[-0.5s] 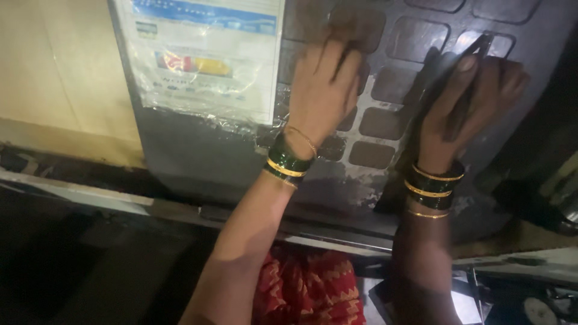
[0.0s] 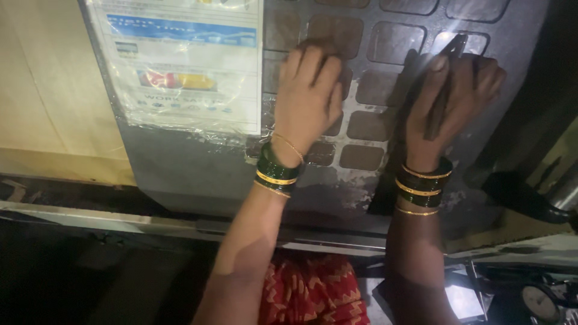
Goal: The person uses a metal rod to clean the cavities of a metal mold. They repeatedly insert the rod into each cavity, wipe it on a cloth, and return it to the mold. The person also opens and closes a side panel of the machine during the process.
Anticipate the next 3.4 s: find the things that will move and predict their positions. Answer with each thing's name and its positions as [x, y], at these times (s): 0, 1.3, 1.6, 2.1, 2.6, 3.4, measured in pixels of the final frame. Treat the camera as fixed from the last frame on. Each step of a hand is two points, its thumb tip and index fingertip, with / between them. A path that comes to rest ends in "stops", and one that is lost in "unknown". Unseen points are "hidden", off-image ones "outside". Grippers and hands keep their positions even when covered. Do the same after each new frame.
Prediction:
dark pen-like metal rod: [445, 87] [462, 98] [450, 97] [443, 94] [453, 91] [435, 84]
right hand: [442, 63]/[442, 68] [460, 81]/[446, 81] [441, 77]/[432, 83] [440, 68]/[432, 76] [452, 74]/[450, 69] [429, 70]/[441, 55]

